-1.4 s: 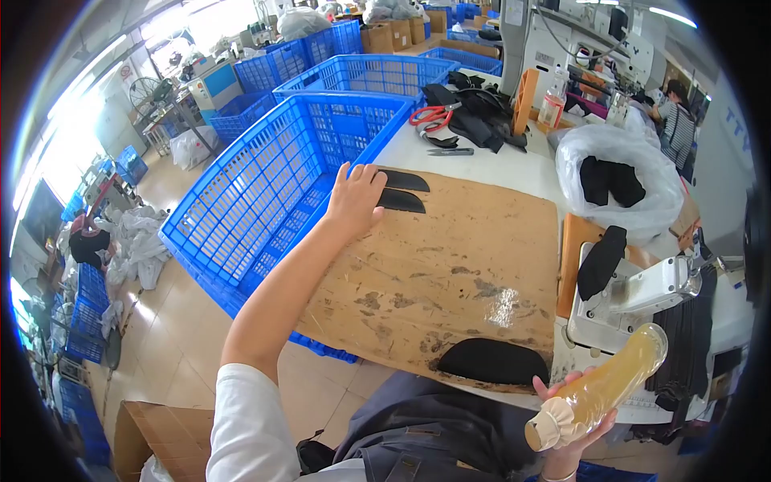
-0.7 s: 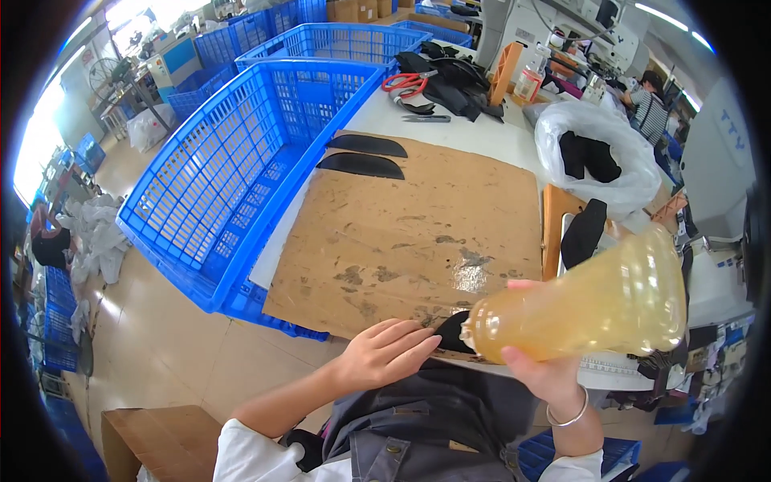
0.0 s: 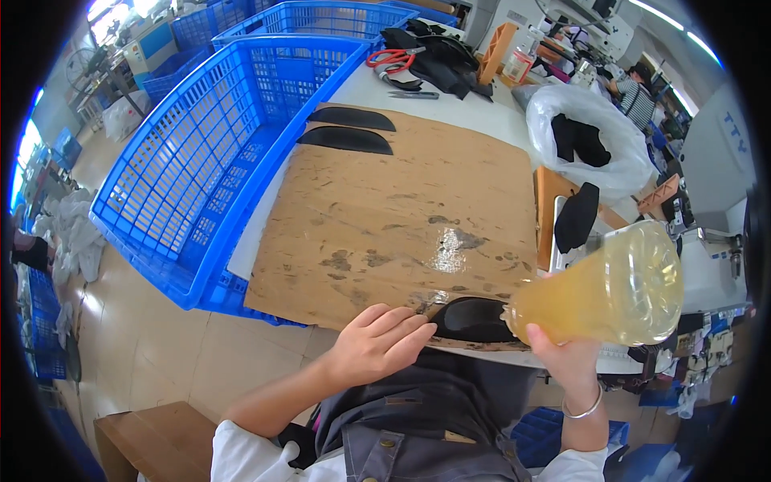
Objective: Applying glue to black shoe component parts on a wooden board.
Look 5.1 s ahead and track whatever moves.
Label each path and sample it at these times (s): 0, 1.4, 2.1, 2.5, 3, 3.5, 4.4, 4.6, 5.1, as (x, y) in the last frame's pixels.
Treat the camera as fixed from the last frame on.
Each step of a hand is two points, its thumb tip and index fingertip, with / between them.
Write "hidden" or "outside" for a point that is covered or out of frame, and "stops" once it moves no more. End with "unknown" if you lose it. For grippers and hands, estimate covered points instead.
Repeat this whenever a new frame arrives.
plastic bottle of yellow glue: (599, 295) (607, 349) (587, 351) (581, 345) (583, 340) (582, 336) (585, 336) stops
black curved shoe piece: (477, 319) (477, 319) (535, 320) (535, 321) (526, 320) (339, 109) (341, 163) (350, 169) (337, 167)
left hand: (414, 341)/(430, 325) (500, 349)/(527, 301) (515, 336)/(525, 303) (514, 330)/(507, 322) (513, 322)/(505, 313) (333, 129)/(319, 128) (355, 188)/(348, 180) (351, 188)/(338, 174) (319, 181)/(313, 150)
right hand: (530, 334)/(549, 288) (625, 368)/(612, 328) (612, 360)/(585, 327) (607, 352)/(577, 321) (608, 347)/(576, 319) (607, 345)/(578, 313) (609, 344)/(578, 315) (608, 343)/(578, 315) (610, 348)/(587, 316)

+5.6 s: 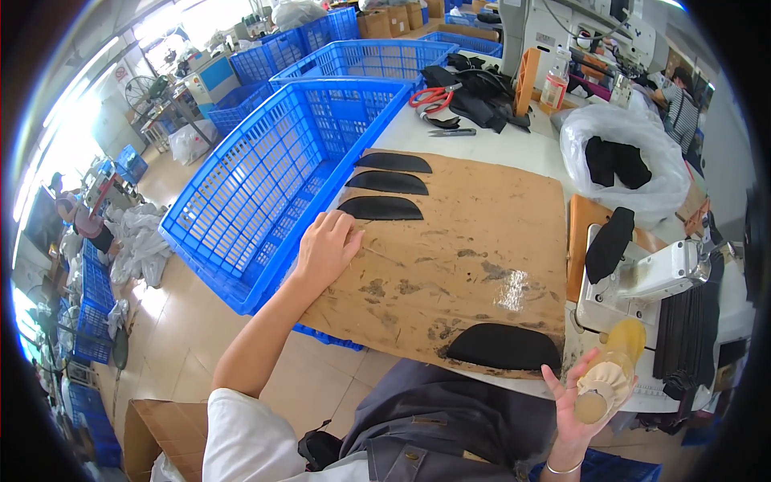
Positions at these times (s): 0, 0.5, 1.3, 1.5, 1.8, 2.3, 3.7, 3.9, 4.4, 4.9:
plastic bottle of yellow glue: (610, 370) (615, 376) (563, 324) (568, 323) (586, 324) (623, 355) (627, 394) (618, 391) (612, 382) (605, 374)
black curved shoe piece: (504, 346) (504, 346) (504, 346) (504, 346) (504, 346) (504, 346) (542, 357) (543, 357) (544, 353) (387, 210)
left hand: (361, 237)/(351, 226) (357, 242)/(341, 237) (443, 365)/(452, 348) (442, 365)/(451, 348) (443, 364)/(453, 348) (439, 364)/(450, 349) (519, 381)/(545, 342) (523, 380)/(543, 344) (527, 361)/(524, 350) (378, 210)/(368, 207)
right hand: (633, 382)/(610, 348) (638, 386)/(613, 351) (477, 367)/(493, 308) (483, 366)/(499, 305) (510, 362)/(521, 310) (547, 379)/(588, 322) (629, 421)/(618, 372) (625, 424)/(607, 373) (628, 410)/(602, 362) (627, 399)/(598, 352)

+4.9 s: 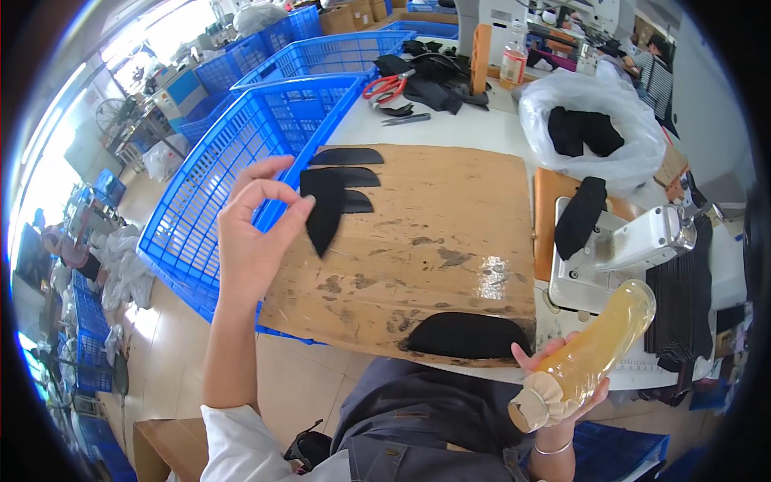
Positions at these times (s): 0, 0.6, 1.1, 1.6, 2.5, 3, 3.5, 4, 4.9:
plastic bottle of yellow glue: (584, 355) (588, 358) (602, 346) (515, 306) (566, 347) (653, 355) (611, 365) (597, 362) (595, 346)
black curved shoe piece: (323, 207) (330, 227) (323, 229) stops
black curved shoe piece: (469, 335) (469, 335) (469, 335) (469, 335) (469, 335) (469, 335) (469, 335) (503, 340) (311, 247)
left hand: (314, 208)/(302, 207) (336, 247)/(330, 243) (369, 321)/(369, 283) (405, 356)/(411, 340) (403, 358)/(408, 340) (418, 365)/(417, 337) (491, 368)/(512, 316) (501, 356)/(501, 317) (302, 258)/(291, 257)
right hand: (612, 381)/(574, 331) (615, 381)/(578, 333) (602, 383)/(580, 320) (439, 356)/(429, 308) (477, 369)/(513, 303) (591, 358)/(624, 313) (636, 378)/(615, 336) (626, 371)/(595, 332) (623, 354)/(598, 317)

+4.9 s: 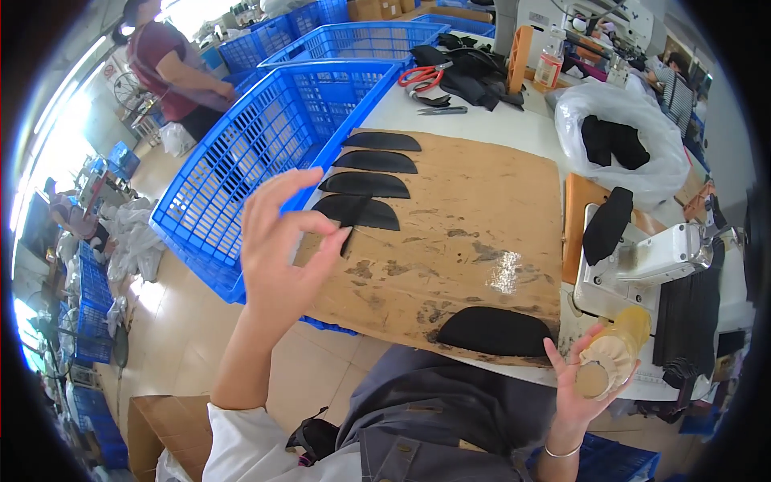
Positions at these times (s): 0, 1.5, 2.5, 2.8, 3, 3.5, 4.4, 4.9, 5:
plastic bottle of yellow glue: (612, 352) (612, 353) (614, 354) (613, 354) (612, 353) (603, 314) (591, 307) (610, 338) (569, 316)
black curved shoe piece: (348, 229) (341, 243) (352, 247) (352, 247) (351, 252) (339, 249) stops
left hand: (338, 240)/(329, 238) (353, 268)/(346, 266) (349, 266)/(346, 260) (352, 268)/(344, 259) (351, 268)/(336, 253) (429, 349)/(441, 334) stops
right hand: (637, 363)/(617, 324) (635, 366)/(616, 322) (638, 368)/(616, 330) (636, 367)/(615, 328) (637, 367)/(615, 328) (554, 358)/(578, 288) (520, 343)/(528, 290) (514, 378)/(557, 307) (493, 375)/(531, 303)

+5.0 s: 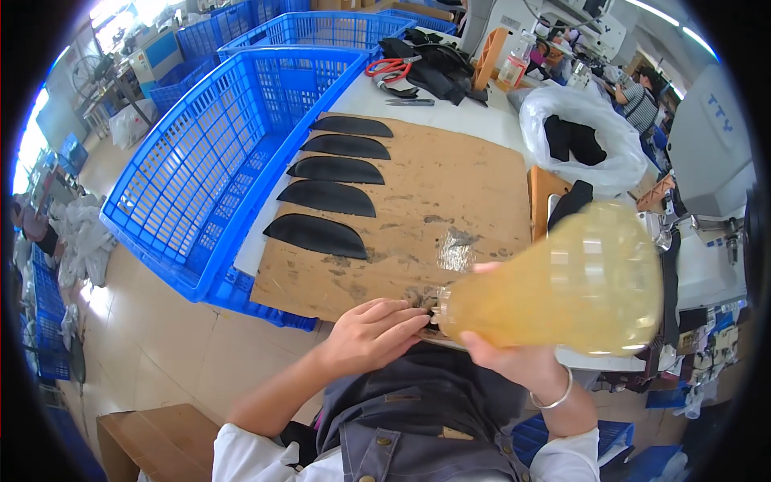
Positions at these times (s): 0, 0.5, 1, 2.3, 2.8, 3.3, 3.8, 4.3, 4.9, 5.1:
plastic bottle of yellow glue: (558, 289) (619, 313) (616, 349) (583, 331) (591, 323) (600, 313) (543, 293) (621, 301) (602, 321) (642, 339)
black curved shoe piece: (431, 323) (431, 323) (431, 323) (259, 225) (315, 274) (306, 271) stops
left hand: (413, 336)/(425, 317) (415, 340)/(425, 319) (499, 345)/(523, 291) (264, 241)/(250, 242) (322, 302)/(319, 294) (395, 337)/(407, 307) (416, 341)/(426, 321) (416, 336)/(428, 318) (409, 339)/(423, 318) (436, 337)/(442, 307)
right hand: (491, 350)/(523, 280) (571, 343)/(596, 304) (630, 373)/(620, 325) (606, 355)/(571, 315) unknown

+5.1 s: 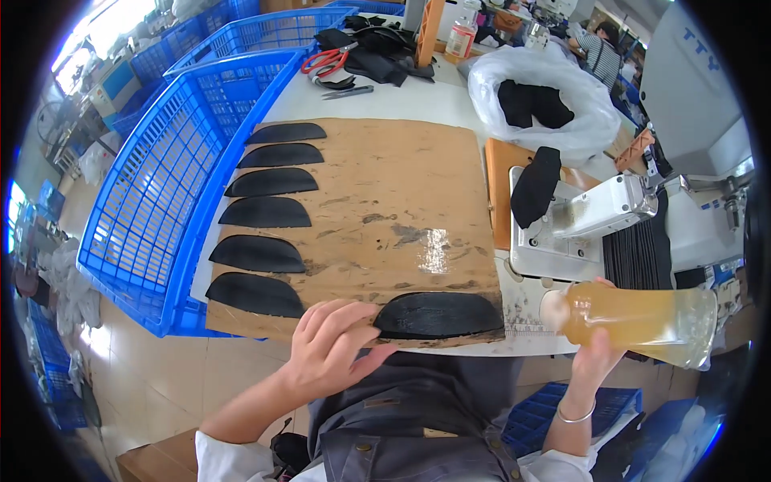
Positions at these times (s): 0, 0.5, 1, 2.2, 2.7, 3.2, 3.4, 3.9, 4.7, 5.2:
plastic bottle of yellow glue: (630, 322) (585, 327) (562, 324) (563, 311) (563, 315) (561, 321) (573, 317) (507, 270) (586, 279) (521, 314)
black curved shoe piece: (438, 316) (438, 316) (455, 314) (363, 138) (385, 137) (371, 132) stops
left hand: (387, 346)/(382, 318) (457, 346)/(472, 295) (463, 326)/(461, 287) (394, 153)/(396, 131) (384, 151)/(380, 123) (357, 152)/(354, 123) (376, 256)/(379, 226) (361, 346)/(371, 327) stops
right hand: (580, 327)/(603, 285) (610, 341)/(582, 297) (596, 339)/(552, 302) (592, 319)/(552, 288) (592, 324)/(551, 292) (594, 333)/(552, 297) (594, 338)/(557, 292) (416, 351)/(430, 267) (516, 330)/(536, 278) (475, 346)/(498, 288)

